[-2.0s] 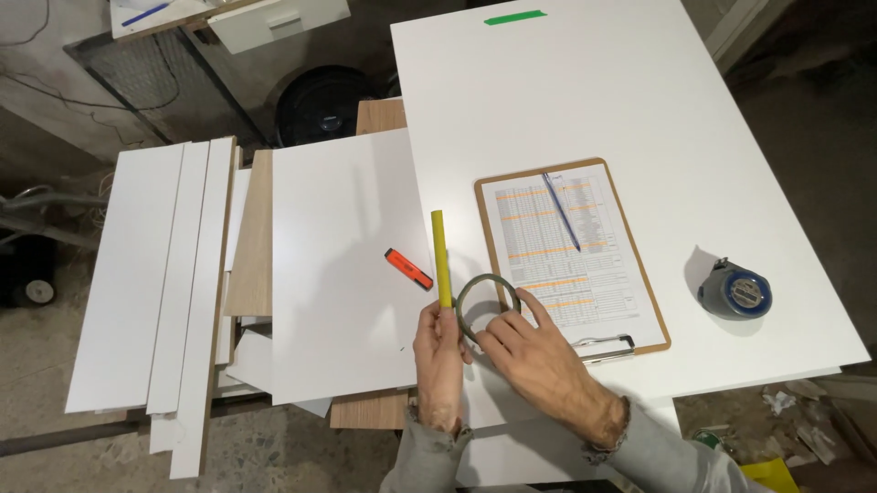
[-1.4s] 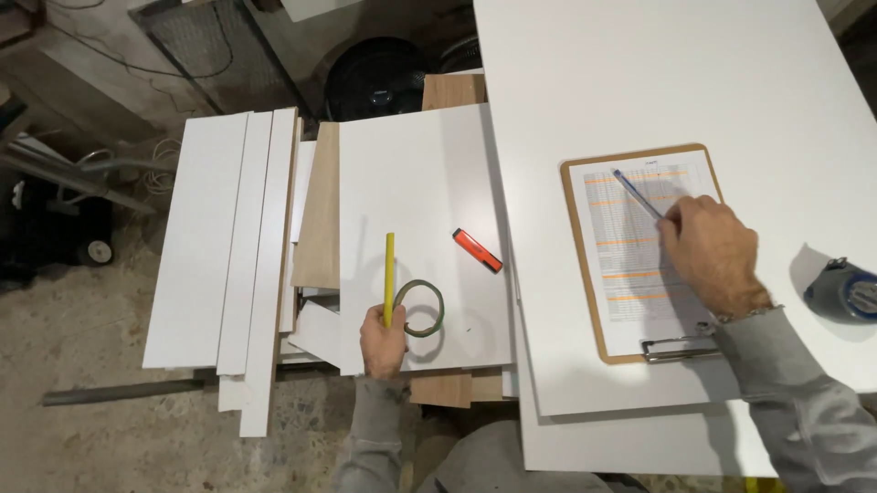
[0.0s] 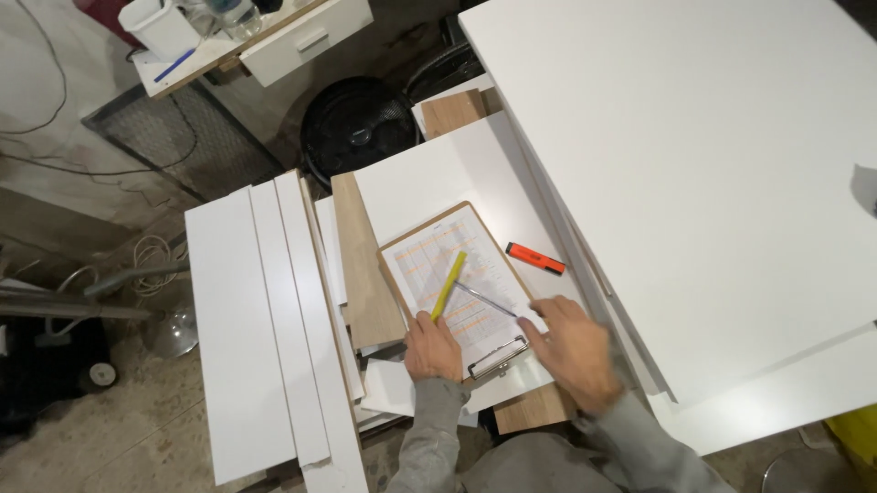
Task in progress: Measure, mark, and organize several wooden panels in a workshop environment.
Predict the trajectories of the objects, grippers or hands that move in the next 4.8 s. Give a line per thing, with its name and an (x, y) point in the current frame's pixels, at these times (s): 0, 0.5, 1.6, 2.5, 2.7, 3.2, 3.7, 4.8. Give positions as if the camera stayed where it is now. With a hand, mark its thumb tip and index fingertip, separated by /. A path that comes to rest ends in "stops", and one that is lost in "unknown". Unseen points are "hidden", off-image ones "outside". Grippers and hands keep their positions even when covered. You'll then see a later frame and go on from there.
blue ballpoint pen: (486, 301) (535, 276) (535, 276) hidden hidden hidden hidden hidden
blue-grey tape measure: hidden outside (526, 218) (526, 218) (526, 218) hidden hidden hidden
large white panel with green tape: (699, 157) (699, 157) (699, 157) (704, 191) (705, 193) (595, 212) outside outside
left hand: (445, 317)/(432, 323) (448, 329)/(422, 329) (609, 351)/(599, 339) (592, 351)/(577, 362) (579, 326)/(549, 340) outside outside outside
right hand: (532, 322)/(545, 309) (854, 220)/outside (835, 269)/(872, 257) outside outside/(875, 310) (502, 385)/(522, 421) outside outside

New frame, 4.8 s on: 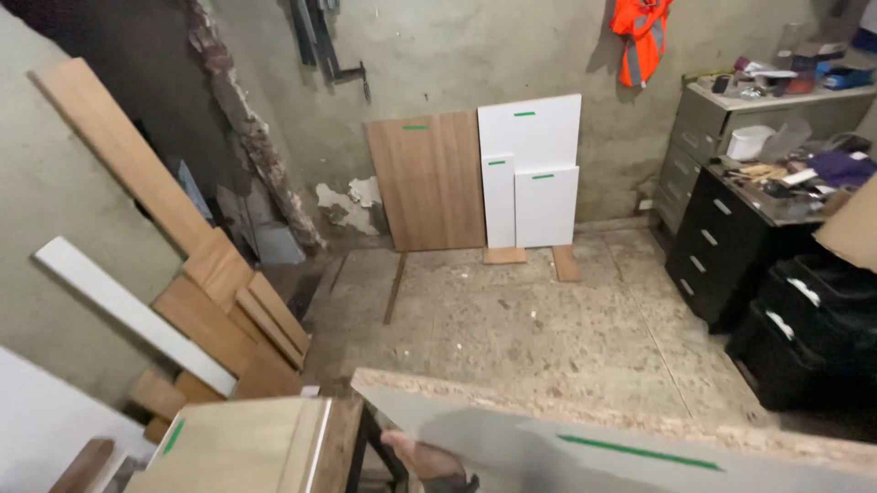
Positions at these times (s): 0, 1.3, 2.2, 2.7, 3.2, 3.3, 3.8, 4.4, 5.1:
large white panel with green tape: (630, 452) (484, 237) (478, 223) (502, 242) (499, 243) (497, 238) (499, 224) (497, 231) (489, 208)
left hand: (397, 453)/(404, 439) (401, 250)/(409, 256) (395, 235)/(411, 241) (393, 251)/(399, 253) (392, 255)/(396, 255) (389, 250)/(404, 246) (404, 224)/(418, 228) (416, 235)/(431, 237) (437, 217)/(441, 223)

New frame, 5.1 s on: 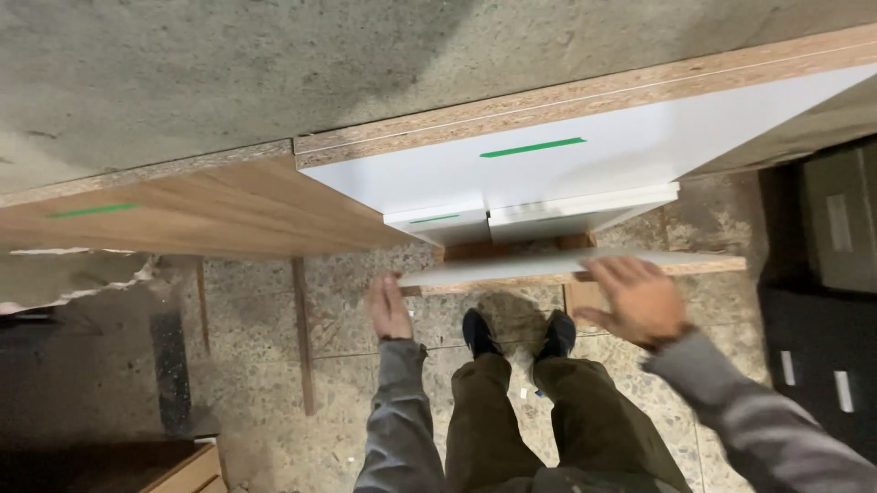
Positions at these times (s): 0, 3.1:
narrow white panel with green tape: (443, 229) (449, 264)
left hand: (386, 278)/(400, 275) (508, 296)/(498, 274)

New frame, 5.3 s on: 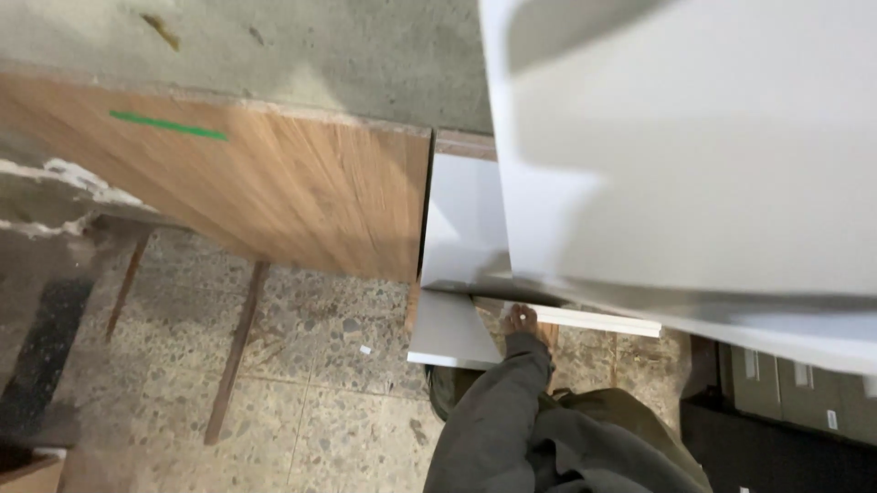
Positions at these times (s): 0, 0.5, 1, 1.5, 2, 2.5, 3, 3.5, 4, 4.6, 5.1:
large white panel with green tape: hidden hidden (542, 261) (539, 272) (582, 288) (595, 317) (555, 312) (547, 298) (539, 303) (550, 284) (547, 266)
small white panel pair with green tape: (569, 315) (576, 323) (581, 330) (573, 329) (584, 341) stops
left hand: (533, 315)/(525, 298) (536, 322)/(531, 304) (538, 331)/(531, 316) (535, 330)/(527, 329) (489, 280)/(474, 258) (499, 298)/(497, 290) (460, 300)/(468, 296) (462, 293)/(439, 292) (444, 295)/(437, 289) (451, 269)/(448, 264) (395, 302)/(391, 301)

